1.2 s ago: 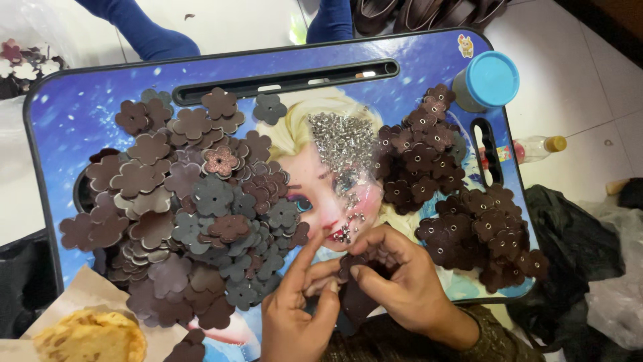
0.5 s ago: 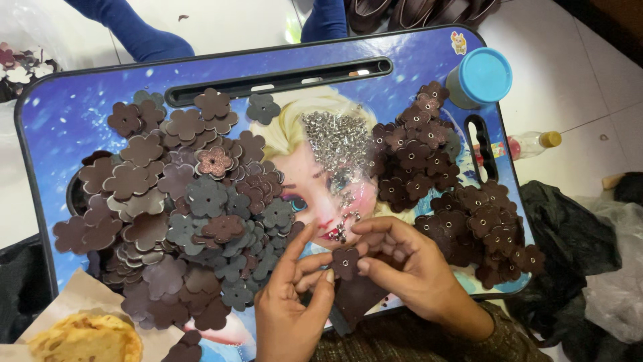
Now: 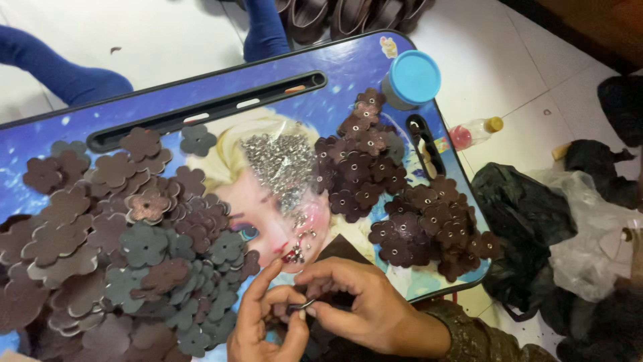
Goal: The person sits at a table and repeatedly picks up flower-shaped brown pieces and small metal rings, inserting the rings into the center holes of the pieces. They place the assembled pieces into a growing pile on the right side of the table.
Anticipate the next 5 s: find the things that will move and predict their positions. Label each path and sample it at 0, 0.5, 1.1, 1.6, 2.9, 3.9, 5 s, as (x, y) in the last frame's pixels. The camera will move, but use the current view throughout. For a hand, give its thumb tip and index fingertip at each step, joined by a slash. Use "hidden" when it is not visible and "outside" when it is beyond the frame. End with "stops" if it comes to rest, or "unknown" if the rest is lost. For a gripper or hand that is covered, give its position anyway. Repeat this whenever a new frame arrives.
brown flower-shaped piece: (303, 305) (414, 235) hidden hidden hidden hidden hidden
brown flower-shaped piece: hidden hidden hidden hidden (307, 278) (307, 280) (338, 168)
small metal ring: hidden hidden hidden hidden (309, 283) (306, 281) (338, 170)
left hand: (300, 314)/(273, 262) (290, 304)/(270, 272) (214, 303)/(199, 289) (217, 259)/(207, 241) (301, 297)/(303, 277) (301, 290)/(299, 268) (292, 300)/(289, 287)
right hand: (316, 310)/(303, 281) (407, 244)/(411, 218) (311, 256)/(309, 249) (314, 254)/(311, 243) (318, 288)/(321, 282) (335, 273)/(321, 253) (356, 167)/(361, 145)

